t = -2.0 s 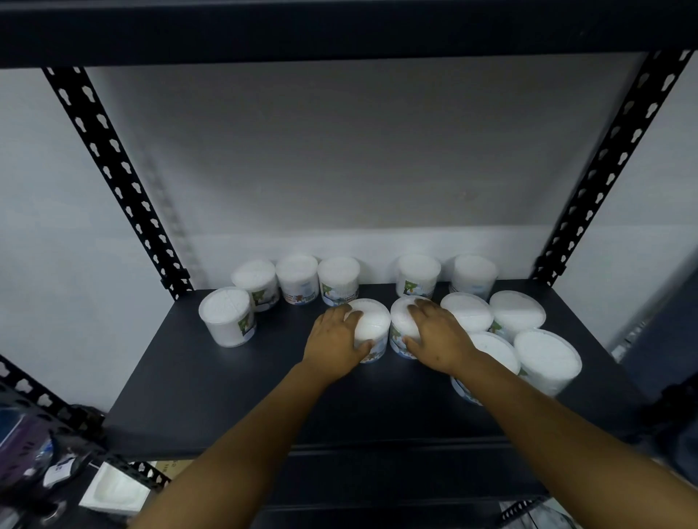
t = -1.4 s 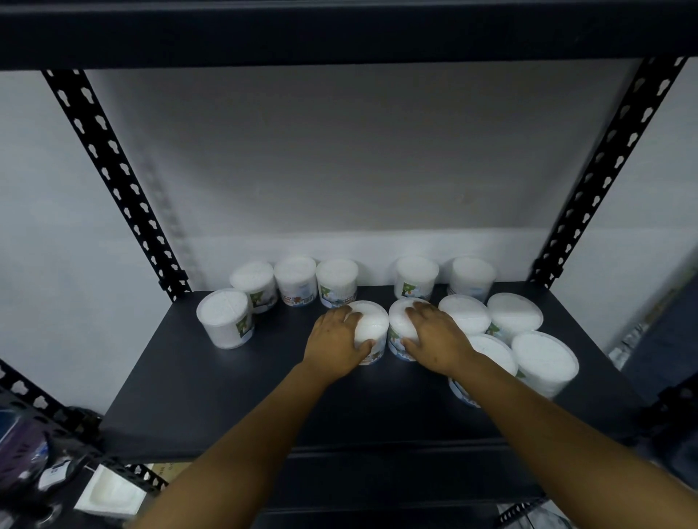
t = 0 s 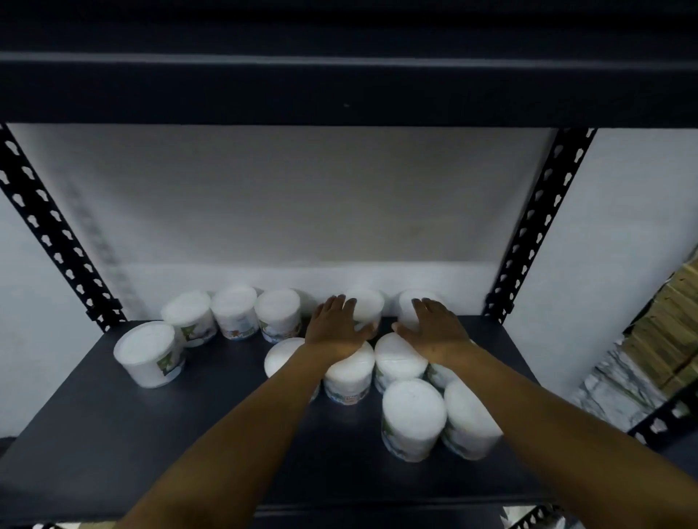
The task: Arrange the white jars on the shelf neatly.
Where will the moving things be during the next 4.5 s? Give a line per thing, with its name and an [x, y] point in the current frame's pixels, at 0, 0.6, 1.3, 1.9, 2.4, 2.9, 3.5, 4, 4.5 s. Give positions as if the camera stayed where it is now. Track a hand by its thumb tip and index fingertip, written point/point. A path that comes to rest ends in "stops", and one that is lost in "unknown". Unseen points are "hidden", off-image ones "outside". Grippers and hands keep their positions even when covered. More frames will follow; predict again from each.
white jar with printed label: [364, 309] [366, 310] [362, 297] [299, 311] [277, 404] [281, 425] [287, 424] stops
white jar with printed label: [416, 309] [414, 310] [404, 297] [339, 322] [321, 418] [340, 429] [346, 426] stops
left hand: [371, 322]/[352, 296] [380, 321]/[359, 287] [374, 304]/[350, 269] [306, 325]/[275, 283] [287, 421]/[252, 370] [305, 441]/[263, 395] [281, 452]/[269, 411] [288, 450]/[273, 411] [297, 449]/[274, 406]
right hand: [394, 323]/[415, 298] [399, 320]/[418, 290] [390, 304]/[408, 269] [316, 331]/[349, 285] [296, 432]/[330, 372] [312, 453]/[344, 394] [334, 450]/[343, 404] [339, 449]/[346, 405] [329, 444]/[344, 398]

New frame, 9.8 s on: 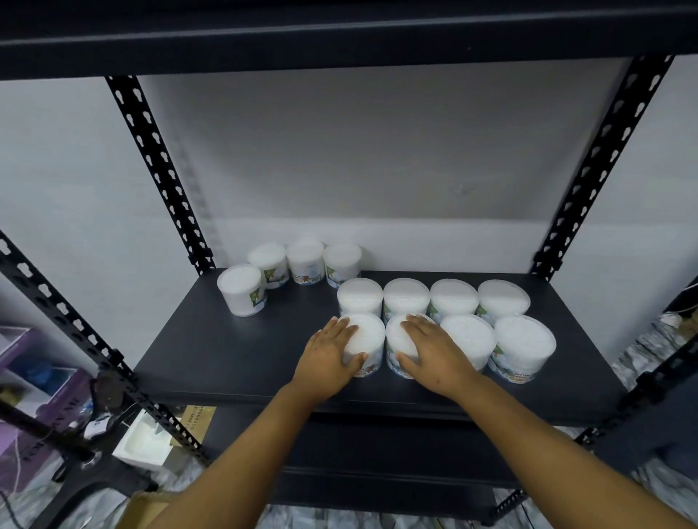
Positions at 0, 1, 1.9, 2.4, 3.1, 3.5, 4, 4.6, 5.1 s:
white jar with printed label: [242, 290] [242, 290] [250, 289] [238, 291] [255, 292] [273, 300] [276, 306] stops
white jar with printed label: [269, 264] [269, 264] [265, 262] [263, 266] [291, 281] [307, 299] [310, 304] stops
left hand: [364, 350]/[355, 320] [276, 293]/[263, 273] [251, 293]/[238, 262] [237, 291]/[223, 263] [254, 294]/[240, 262] [271, 303]/[260, 269] [273, 312]/[263, 276] [273, 308]/[265, 277] [276, 310]/[268, 279]
right hand: [396, 351]/[402, 317] [302, 292]/[320, 268] [254, 275]/[264, 242] [249, 274]/[260, 244] [274, 289]/[293, 251] [291, 310]/[308, 273] stops

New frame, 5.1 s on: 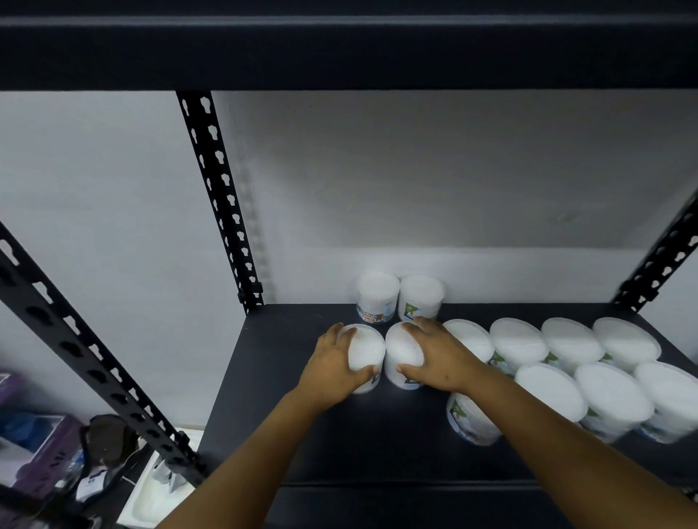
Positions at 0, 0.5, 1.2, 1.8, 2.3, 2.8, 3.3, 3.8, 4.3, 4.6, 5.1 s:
right hand: [397, 367]/[404, 320] [406, 372]/[403, 323] [414, 372]/[405, 329] [411, 370]/[404, 331] stops

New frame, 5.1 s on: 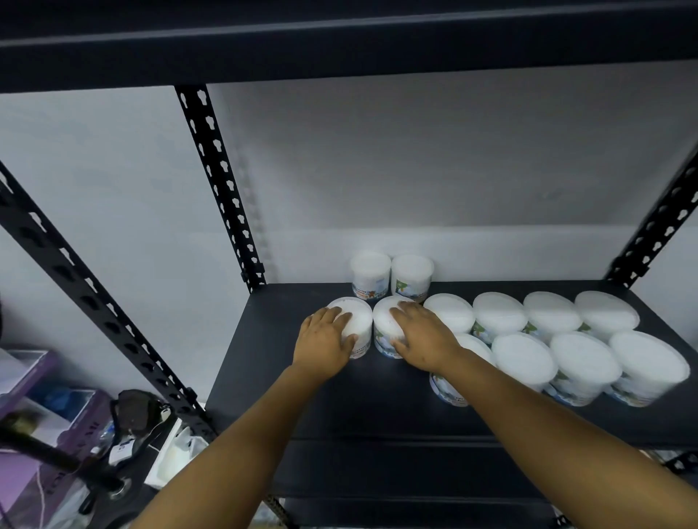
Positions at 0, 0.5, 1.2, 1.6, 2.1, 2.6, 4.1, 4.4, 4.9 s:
white jar with printed label: [371, 274] [371, 274] [371, 274] [371, 274] [371, 274] [371, 274] [375, 264] [379, 249] [372, 276]
white jar with printed label: [411, 276] [411, 276] [411, 276] [411, 276] [411, 276] [411, 276] [408, 267] [415, 251] [419, 283]
left hand: [354, 332]/[346, 310] [345, 335]/[345, 312] [353, 332]/[342, 308] [350, 333]/[344, 311] [351, 334]/[344, 311] [358, 309]/[345, 286] [385, 271]/[365, 240] [388, 256]/[367, 221] [383, 286]/[353, 242]
right hand: [392, 337]/[391, 305] [389, 338]/[390, 306] [389, 336]/[389, 305] [388, 336]/[390, 306] [388, 336]/[390, 306] [389, 313]/[400, 285] [394, 273]/[415, 243] [401, 259]/[422, 224] [406, 300]/[425, 249]

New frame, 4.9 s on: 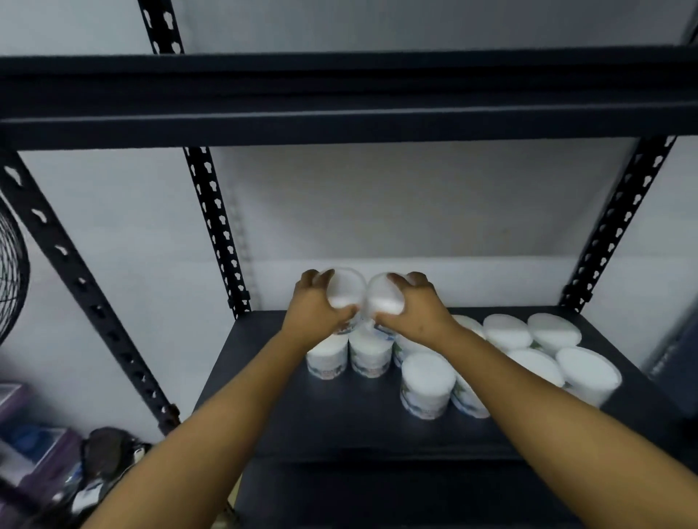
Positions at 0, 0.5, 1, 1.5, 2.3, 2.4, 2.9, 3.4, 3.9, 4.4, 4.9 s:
white jar with printed label: [345, 298] [322, 362] [322, 392] stops
white jar with printed label: [385, 303] [369, 362] [367, 392] [369, 392] stops
left hand: [354, 306]/[328, 268] [334, 370]/[307, 330] [336, 401]/[308, 360] [337, 403]/[309, 362] [332, 397]/[316, 367] [333, 398]/[313, 365] [333, 398]/[310, 365] [334, 399]/[314, 367] [332, 395]/[321, 366] stops
right hand: [374, 317]/[391, 274] [358, 380]/[370, 329] [356, 409]/[374, 370] [359, 405]/[374, 361] [363, 398]/[371, 363] [362, 400]/[372, 361] [362, 399]/[372, 363] [366, 405]/[373, 363] [371, 402]/[377, 365] [370, 400]/[379, 355] [374, 405]/[380, 357]

